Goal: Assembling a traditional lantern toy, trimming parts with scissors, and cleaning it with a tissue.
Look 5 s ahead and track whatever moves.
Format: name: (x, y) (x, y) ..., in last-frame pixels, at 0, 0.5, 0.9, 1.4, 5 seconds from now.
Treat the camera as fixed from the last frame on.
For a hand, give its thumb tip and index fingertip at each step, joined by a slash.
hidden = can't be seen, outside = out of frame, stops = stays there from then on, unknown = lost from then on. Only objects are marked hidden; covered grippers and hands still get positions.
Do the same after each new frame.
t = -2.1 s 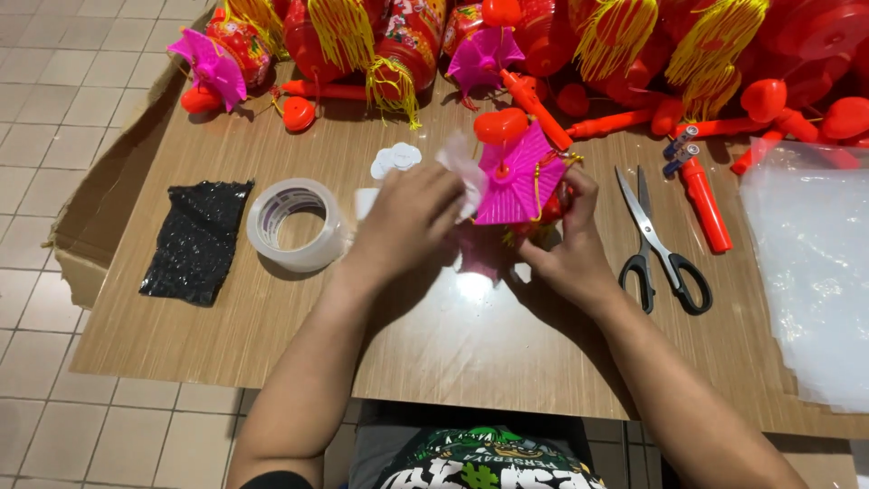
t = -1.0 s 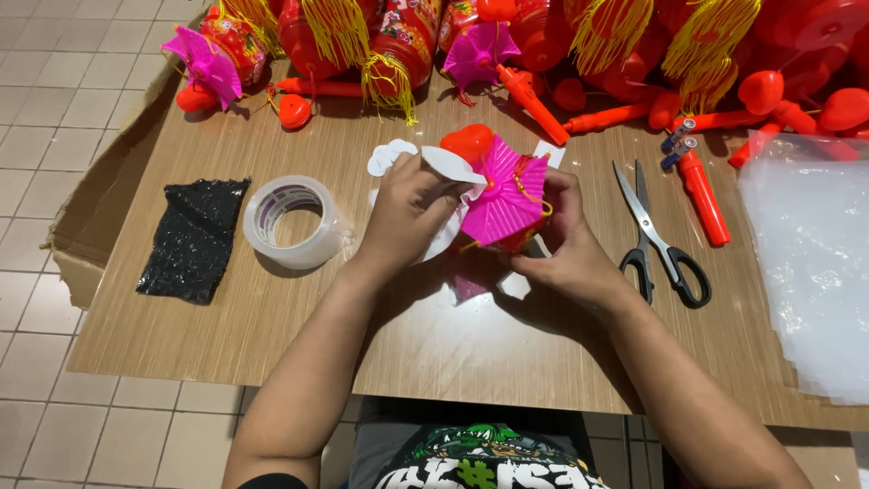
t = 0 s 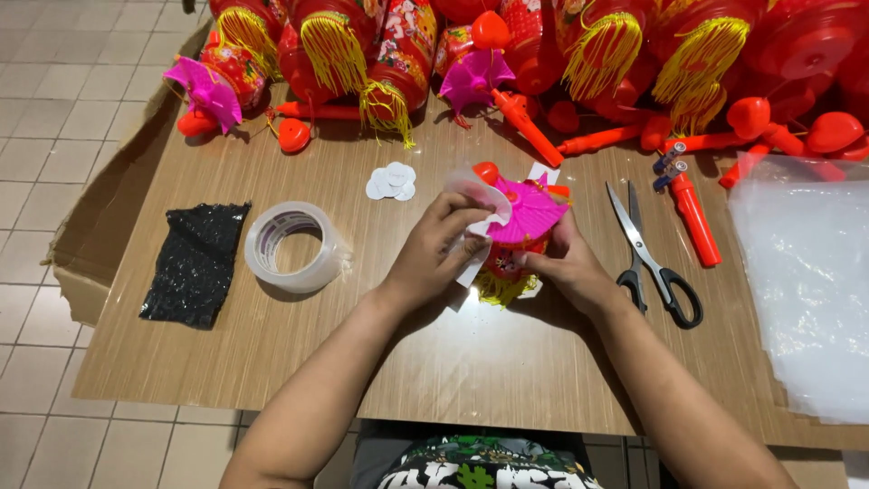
small red lantern with pink roof and yellow tassel: (516, 239) (508, 238) (496, 240) (490, 247) (519, 206)
white tissue: (479, 215) (470, 199) (464, 183) (452, 183) (503, 132)
left hand: (488, 238)/(491, 215) (479, 234)/(481, 210) (473, 226)/(476, 206) (453, 216)/(462, 207) (497, 168)/(501, 162)
right hand: (512, 268)/(529, 201) (509, 248)/(529, 182) (505, 249)/(518, 185) (524, 228)/(514, 203) (707, 419)/(649, 391)

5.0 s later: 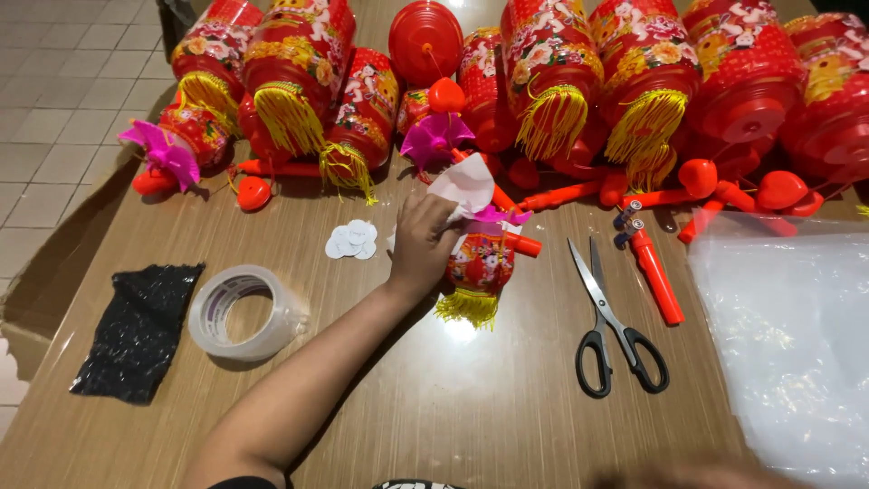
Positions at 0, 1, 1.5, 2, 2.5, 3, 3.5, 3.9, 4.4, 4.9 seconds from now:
small red lantern with pink roof and yellow tassel: (481, 261) (474, 242) (475, 267) (488, 274) (498, 294) (508, 286) (514, 273) (507, 276) (503, 294) (515, 305)
white tissue: (462, 187) (434, 133) (461, 196) (465, 206) (490, 221) (493, 218) (483, 205) (478, 225) (465, 242) (496, 237)
left hand: (458, 222)/(461, 217) (429, 180)/(433, 173) (466, 226)/(445, 222) (453, 226)/(454, 214) (476, 259)/(484, 242) (472, 248)/(482, 236) (465, 238)/(480, 233) (464, 235)/(462, 260) (470, 253)/(460, 258) (482, 271)/(475, 264)
right hand: outside/(615, 462) (458, 272)/(482, 201) (481, 281)/(478, 220) (489, 289)/(496, 236) (493, 309)/(496, 252) (517, 289)/(513, 244) (508, 328)/(531, 233) (508, 335)/(532, 244) (520, 351)/(523, 253) (525, 346)/(519, 263)

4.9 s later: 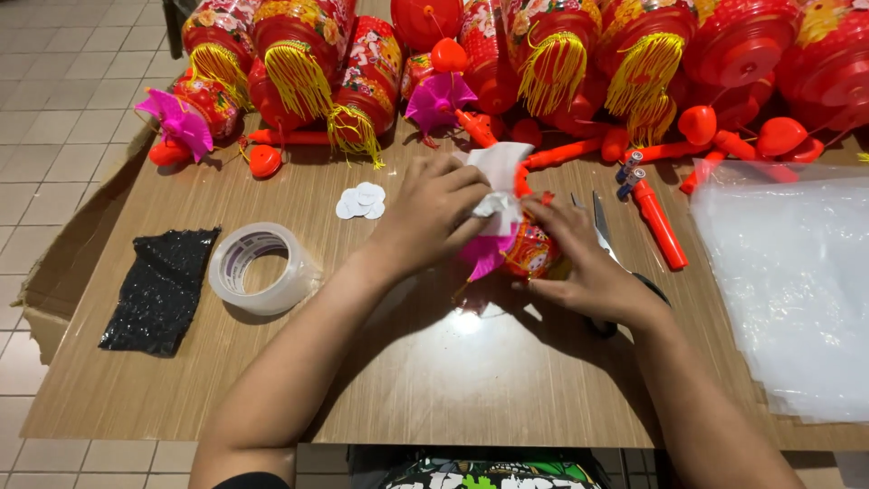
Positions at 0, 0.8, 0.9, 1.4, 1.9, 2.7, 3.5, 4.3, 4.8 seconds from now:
small red lantern with pink roof and yellow tassel: (519, 249) (493, 255) (490, 254) (515, 239) (511, 252) (515, 234) (525, 251) (535, 206) (510, 225)
white tissue: (498, 179) (467, 175) (432, 155) (504, 192) (506, 216) (470, 150) (501, 206) (487, 171) (474, 185)
left hand: (486, 214)/(479, 208) (473, 185)/(469, 165) (446, 155)/(429, 147) (495, 218)/(504, 200) (494, 232)/(500, 225) (471, 176)/(475, 176) (493, 219)/(511, 211) (477, 182)/(477, 180) (481, 199)/(472, 165)
right hand: (530, 289)/(521, 205) (516, 300)/(499, 217) (515, 299)/(497, 218) (516, 284)/(519, 200) (508, 297)/(513, 214) (529, 233)/(525, 204) (503, 264)/(531, 218) (514, 248)/(569, 175) (504, 274)/(525, 193)

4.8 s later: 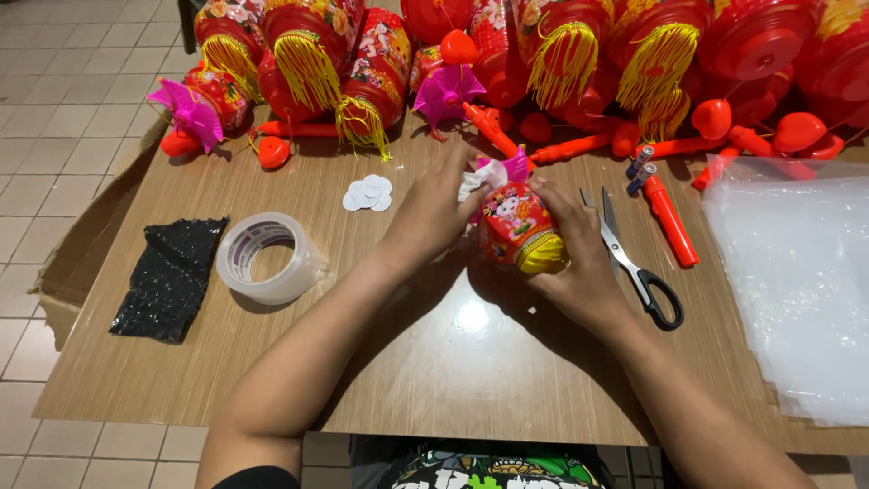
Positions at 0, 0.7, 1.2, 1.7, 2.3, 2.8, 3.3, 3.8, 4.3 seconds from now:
small red lantern with pink roof and yellow tassel: (519, 217) (534, 199) (517, 219) (518, 210) (514, 218) (525, 217) (532, 198) (542, 198) (515, 221)
white tissue: (483, 177) (445, 140) (476, 171) (480, 165) (456, 136) (503, 165) (496, 154) (484, 155) (481, 162)
left hand: (490, 191)/(482, 156) (448, 149)/(447, 129) (479, 177)/(459, 135) (471, 183)/(474, 166) (442, 163)/(445, 130) (490, 199)/(493, 198) (481, 196)/(500, 179) (476, 184)/(487, 171) (473, 198)/(486, 148)
right hand: (512, 268)/(535, 185) (516, 257)/(568, 179) (511, 284)/(533, 184) (502, 264)/(573, 178) (500, 272)/(543, 191) (518, 268)/(556, 186) (541, 248)/(579, 158) (530, 235)/(574, 191) (519, 279)/(535, 183)

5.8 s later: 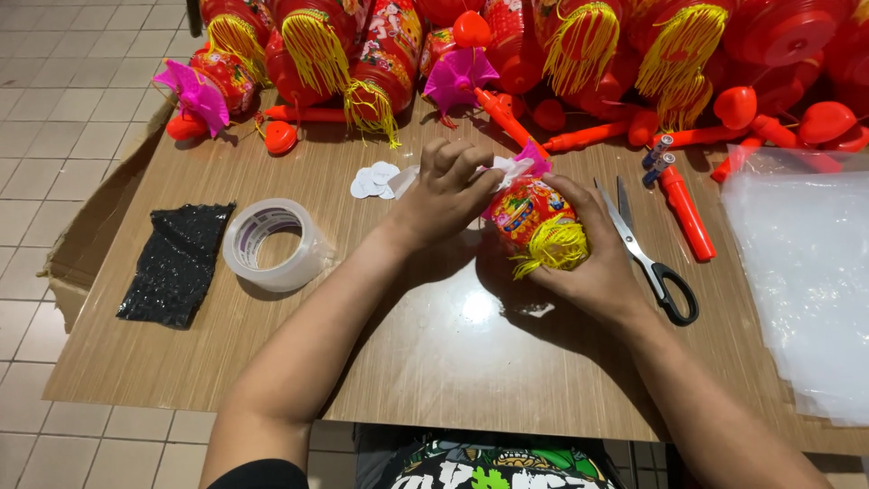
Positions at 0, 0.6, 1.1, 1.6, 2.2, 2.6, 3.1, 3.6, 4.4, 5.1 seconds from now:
small red lantern with pink roof and yellow tassel: (532, 213) (516, 224) (529, 215) (517, 227) (538, 204) (512, 227) (532, 206) (514, 227) (506, 227) (538, 212)
white tissue: (505, 170) (511, 165) (512, 164) (499, 169) (502, 140) (504, 160) (493, 151) (511, 160) (498, 154) (503, 142)
left hand: (493, 182)/(498, 183) (490, 193)/(511, 178) (494, 191)/(506, 177) (495, 187)/(508, 137) (488, 167)/(494, 150) (489, 186)/(492, 174) (481, 174)/(477, 198) (489, 187)/(495, 170) (482, 191)/(491, 183) (493, 172)/(503, 151)
right hand: (519, 268)/(548, 173) (523, 287)/(525, 196) (512, 274)/(557, 180) (514, 294)/(531, 181) (508, 253)/(567, 177) (504, 280)/(521, 183) (514, 251)/(562, 172) (501, 290)/(512, 201) (511, 282)/(522, 188) (521, 246)/(560, 182)

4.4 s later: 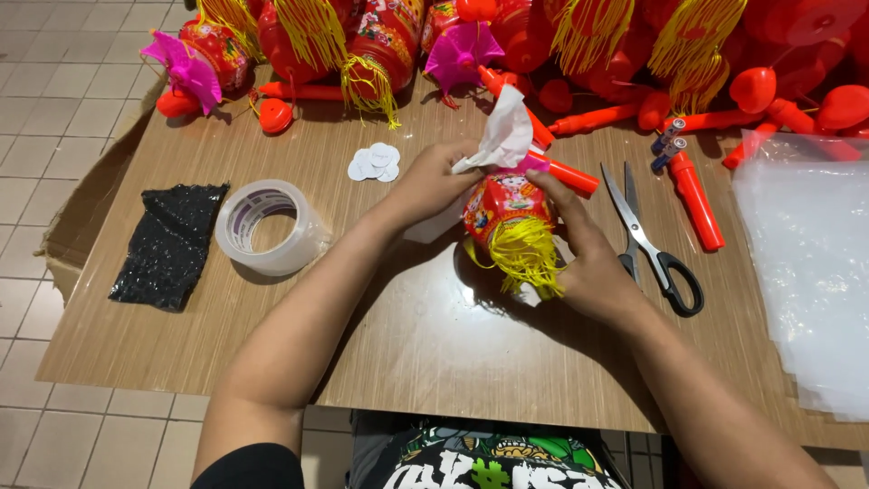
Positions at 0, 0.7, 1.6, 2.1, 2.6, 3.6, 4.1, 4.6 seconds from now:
small red lantern with pink roof and yellow tassel: (509, 213) (543, 198) (534, 215) (538, 221) (547, 216) (556, 186) (541, 213) (534, 216)
white tissue: (502, 136) (509, 123) (560, 162) (581, 182) (588, 177) (597, 205) (559, 150) (564, 165)
left hand: (486, 175)/(494, 166) (497, 156)/(508, 133) (519, 184)/(534, 178) (546, 209)/(548, 191) (549, 199)/(559, 189) (573, 229)/(580, 216) (531, 179)/(541, 168) (536, 197)/(543, 183)
right hand: (513, 270)/(528, 172) (524, 233)/(568, 167) (514, 248)/(560, 173) (513, 248)/(552, 182) (602, 193)/(546, 192) (574, 200)/(565, 175) (529, 262)/(555, 171) (519, 261)/(544, 189)

